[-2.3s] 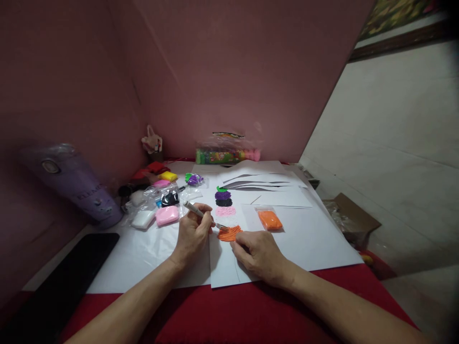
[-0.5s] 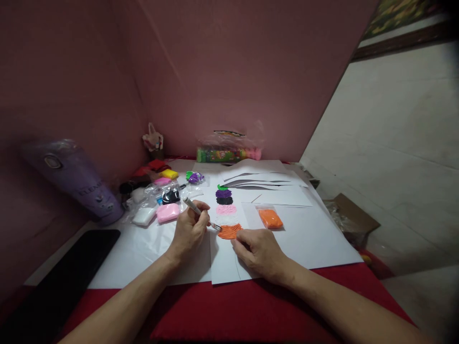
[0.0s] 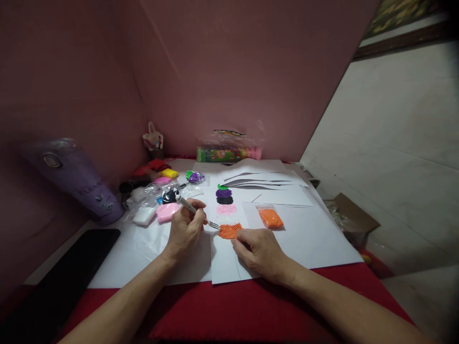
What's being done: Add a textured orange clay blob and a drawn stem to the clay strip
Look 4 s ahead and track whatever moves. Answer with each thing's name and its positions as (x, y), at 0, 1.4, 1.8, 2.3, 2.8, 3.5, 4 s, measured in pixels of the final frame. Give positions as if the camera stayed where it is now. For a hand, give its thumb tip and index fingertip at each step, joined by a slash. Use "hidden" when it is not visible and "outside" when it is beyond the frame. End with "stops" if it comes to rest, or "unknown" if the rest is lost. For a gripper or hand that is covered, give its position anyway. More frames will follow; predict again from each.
metal fork: (198, 213) (205, 221) (207, 222) (202, 222) (204, 223) (199, 220) (207, 223)
left hand: (204, 210)/(204, 207) (213, 216)/(213, 216) (215, 217)/(214, 217) (206, 218)/(207, 218) (207, 218)/(209, 217) (203, 217)/(205, 216) (212, 220)/(215, 218)
right hand: (238, 239)/(248, 253) (237, 247)/(248, 256) (237, 248)/(246, 256) (237, 248)/(246, 256) (238, 247)/(246, 257) (238, 249)/(247, 257) (238, 254)/(246, 258)

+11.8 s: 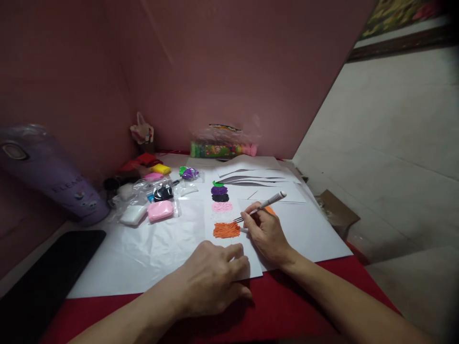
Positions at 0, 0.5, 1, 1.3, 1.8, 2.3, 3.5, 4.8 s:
metal fork: (260, 207) (251, 208) (252, 207) (254, 205) (257, 214) (254, 218) (252, 219) (249, 220)
left hand: (250, 289)/(241, 275) (248, 283)/(239, 275) (248, 282)/(237, 277) (248, 280)/(237, 277) (236, 275)/(237, 280) (235, 271)/(233, 279) stops
right hand: (245, 213)/(245, 221) (237, 214)/(240, 223) (240, 212)/(244, 222) (243, 211)/(245, 220) (240, 221)/(243, 229) (236, 224)/(240, 231) (237, 227)/(242, 236) (234, 227)/(237, 236)

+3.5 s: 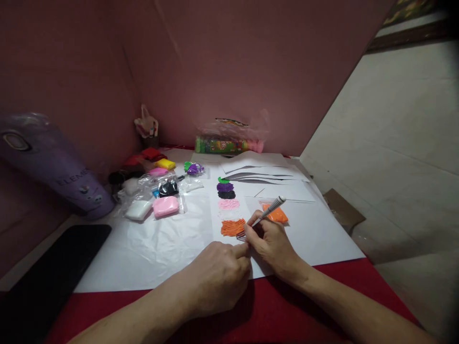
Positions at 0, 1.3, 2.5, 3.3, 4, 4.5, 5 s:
metal fork: (262, 217) (258, 219) (262, 215) (264, 214) (258, 213) (278, 203) (267, 211)
right hand: (246, 225)/(251, 234) (242, 225)/(245, 234) (246, 224)/(251, 231) (248, 222)/(252, 228) (243, 219)/(245, 228) (258, 205)/(259, 214) (252, 215)/(253, 226)

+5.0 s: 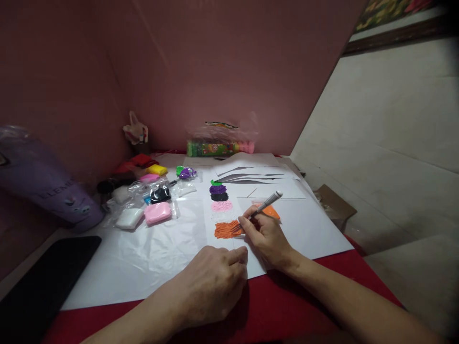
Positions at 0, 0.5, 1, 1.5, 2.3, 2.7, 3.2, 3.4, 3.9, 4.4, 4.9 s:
metal fork: (257, 211) (250, 224) (249, 224) (276, 199) (260, 195) (260, 198) (271, 190) (252, 199) (253, 218) (253, 218) hidden
wooden toothpick: (252, 192) (252, 192) (252, 192) (252, 192) (252, 192) (252, 192) (252, 192) (253, 190) (255, 186) (258, 181) (239, 203)
left hand: (242, 275)/(240, 286) (242, 280)/(238, 288) (241, 279)/(237, 288) (246, 270)/(248, 278) (198, 205)/(194, 210) (206, 215)/(205, 208) (207, 220)/(210, 216) (205, 221)/(210, 216) (206, 222)/(211, 219) (205, 224)/(213, 224) (219, 238)/(214, 230)
right hand: (242, 216)/(244, 227) (231, 226)/(229, 232) (229, 228)/(225, 232) (260, 198)/(255, 209) (262, 200)/(255, 208) (259, 203)/(253, 215) (277, 193)/(269, 198) (260, 202)/(255, 207) (254, 195)/(255, 201) (267, 187)/(261, 188) (240, 215)/(231, 213)

